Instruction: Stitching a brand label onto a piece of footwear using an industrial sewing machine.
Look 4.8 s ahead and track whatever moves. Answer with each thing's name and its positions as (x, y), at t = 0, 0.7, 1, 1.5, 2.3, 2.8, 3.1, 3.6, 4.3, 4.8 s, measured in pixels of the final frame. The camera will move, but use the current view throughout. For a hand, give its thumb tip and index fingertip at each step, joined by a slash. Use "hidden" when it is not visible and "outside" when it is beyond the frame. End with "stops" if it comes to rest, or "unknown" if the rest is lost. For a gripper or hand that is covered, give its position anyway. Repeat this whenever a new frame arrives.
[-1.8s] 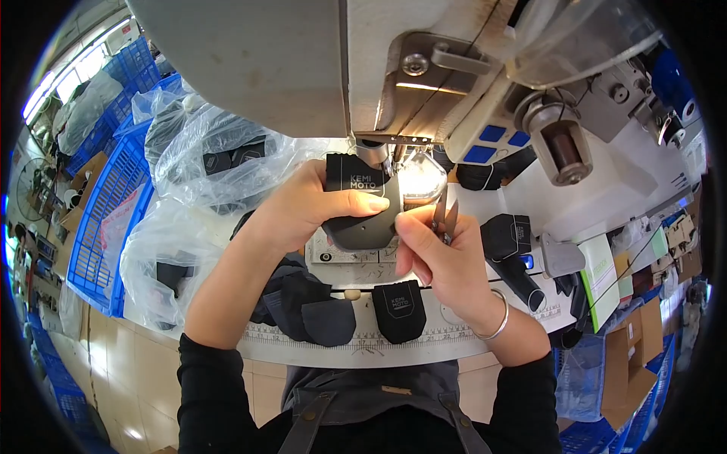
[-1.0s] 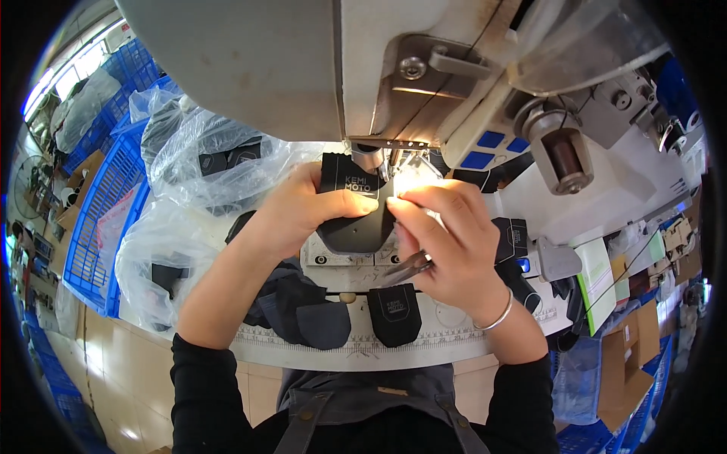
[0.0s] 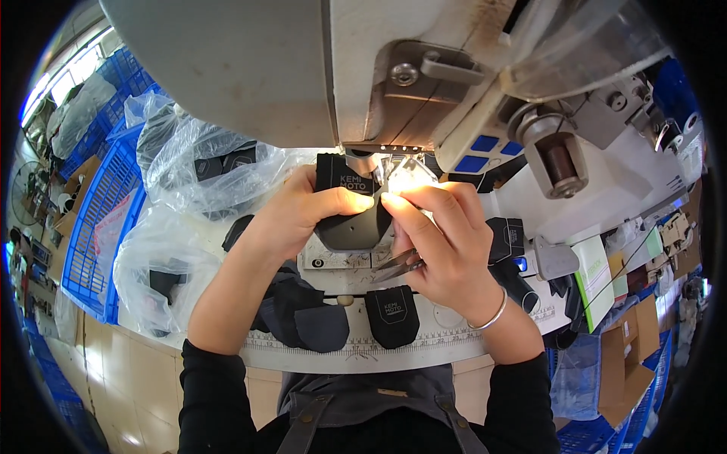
black and gray KEMI MOTO footwear piece: (350, 204) (352, 198) (352, 196) (353, 195) (350, 201) (349, 204) (352, 203) (351, 196) (351, 192) (349, 184)
metal thread snips: (400, 266) (397, 263) (398, 263) (546, 250) (547, 251) (516, 261) (416, 258) stops
left hand: (361, 199)/(372, 177) (362, 191)/(372, 176) (360, 189)/(371, 174) (362, 192)/(366, 180) (360, 198)/(364, 179) (358, 201)/(364, 182) (362, 197)/(370, 179) (360, 191)/(370, 173) (360, 186)/(373, 173) (355, 160)/(370, 156)
right hand: (411, 225)/(396, 205) (411, 222)/(395, 198) (413, 222)/(397, 198) (541, 242)/(553, 254) (539, 243)/(552, 258) (502, 230)/(506, 224) (416, 221)/(405, 208) (416, 215)/(401, 200) stops

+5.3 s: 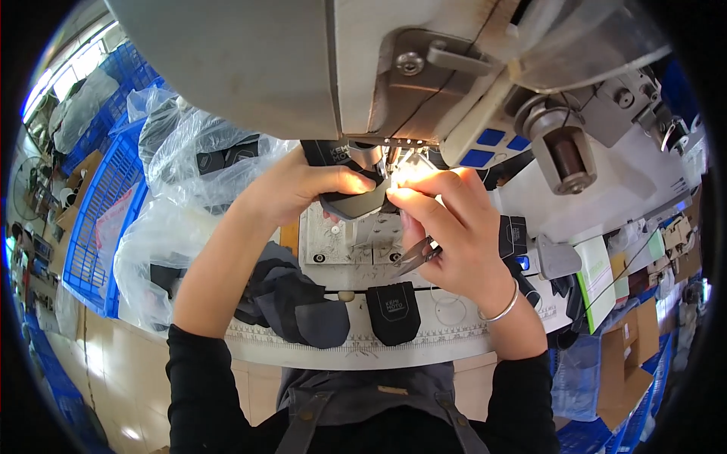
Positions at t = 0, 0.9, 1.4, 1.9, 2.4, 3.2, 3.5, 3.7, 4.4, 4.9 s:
black and gray KEMI MOTO footwear piece: (346, 182) (341, 173) (338, 171) (332, 174) (333, 184) (326, 170) (326, 174) (328, 173) (337, 165) (337, 181)
metal thread snips: (417, 255) (413, 259) (412, 259) (404, 262) (410, 263) (412, 259) (413, 258) (504, 261) hidden hidden
left hand: (362, 182)/(371, 164) (361, 165)/(369, 153) (360, 159)/(366, 155) (349, 182)/(362, 177) (359, 196)/(363, 183) (362, 175)/(365, 174) (367, 180)/(367, 177) (346, 175)/(361, 186) (360, 159)/(366, 178) (332, 186)/(351, 206)
right hand: (419, 218)/(402, 203) (420, 215)/(401, 199) (419, 214)/(401, 198) (413, 221)/(395, 201) (417, 217)/(403, 199) (419, 214)/(404, 198) (420, 212)/(406, 196) (480, 234)/(477, 205) (696, 182)/(687, 178) (665, 236)/(668, 228)

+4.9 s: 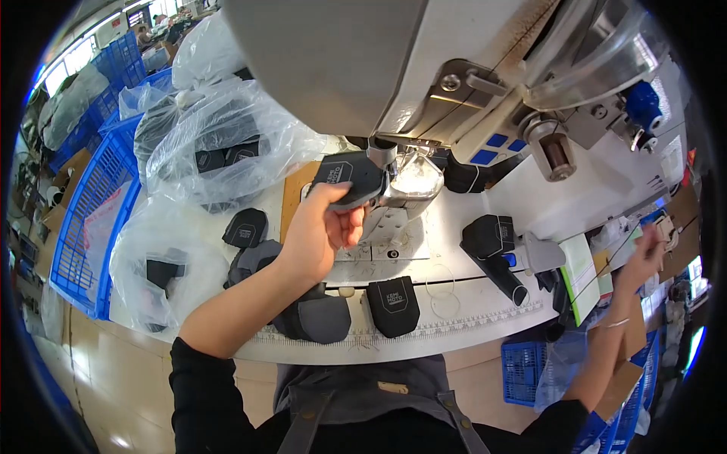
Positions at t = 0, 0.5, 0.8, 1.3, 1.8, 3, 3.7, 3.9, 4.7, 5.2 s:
black and gray KEMI MOTO footwear piece: (346, 180) (365, 203) stops
metal thread snips: hidden (448, 196) (495, 196) (458, 194) (445, 191) (463, 220) (405, 325) (404, 321) (546, 283) (653, 178)
hinged metal bobbin cover: (417, 178) (417, 183) (457, 186) (440, 210) stops
metal bobbin case: hidden hidden (423, 182) (423, 182) (423, 182) (426, 173) (397, 272) (388, 297) (485, 268) (586, 224)
empty metal bobbin: hidden hidden hidden hidden hidden hidden hidden hidden (521, 263) (629, 147)
metal bobbin wound with black thread: hidden hidden hidden hidden hidden hidden (645, 143) (645, 143) (642, 213) (632, 262)
left hand: (339, 186)/(357, 204) (307, 269)/(325, 286) (321, 277)/(330, 293) (330, 279)/(335, 294) (334, 282)/(336, 297) (338, 282)/(340, 297) (381, 294)/(410, 289) (388, 271)/(411, 278) (610, 129)/(627, 131) (614, 278)/(606, 251)
right hand: (647, 232)/(649, 225) (418, 208)/(426, 165) (462, 212)/(474, 181) (454, 208)/(455, 183) (450, 197)/(450, 191) (452, 196)/(431, 183) (395, 328)/(387, 312) (402, 313)/(401, 303) (514, 273)/(525, 253) (630, 156)/(625, 131)

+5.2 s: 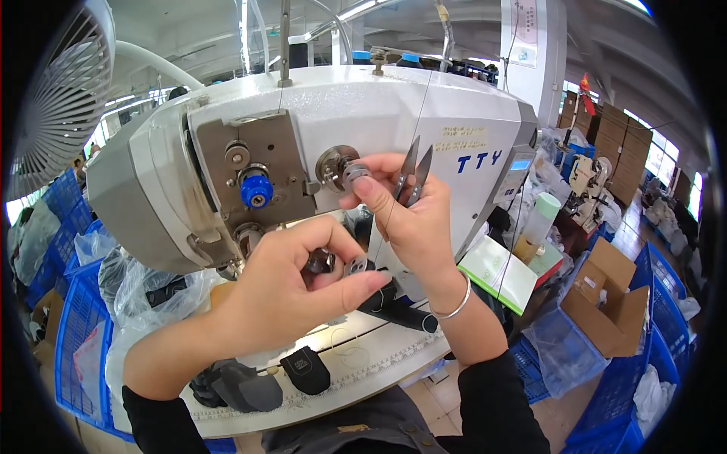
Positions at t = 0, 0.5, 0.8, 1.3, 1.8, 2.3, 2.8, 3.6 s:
metal thread snips: (413, 174) (406, 210) (420, 192) (396, 185) (383, 217) (418, 160) (408, 190) (379, 194)
left hand: (370, 286)/(351, 270) (359, 287)/(346, 261) (349, 304)/(341, 286) (343, 288)/(330, 286) (331, 265)/(333, 277) (292, 222)/(283, 214) (312, 143)/(319, 122) (309, 169)/(309, 155)
right hand: (359, 183)/(360, 162) (373, 183)/(377, 166) (391, 175)/(394, 161) (361, 177)/(369, 175) (357, 198)/(368, 191) (387, 159)/(387, 140) (381, 187)/(389, 179) (351, 188)/(360, 182)

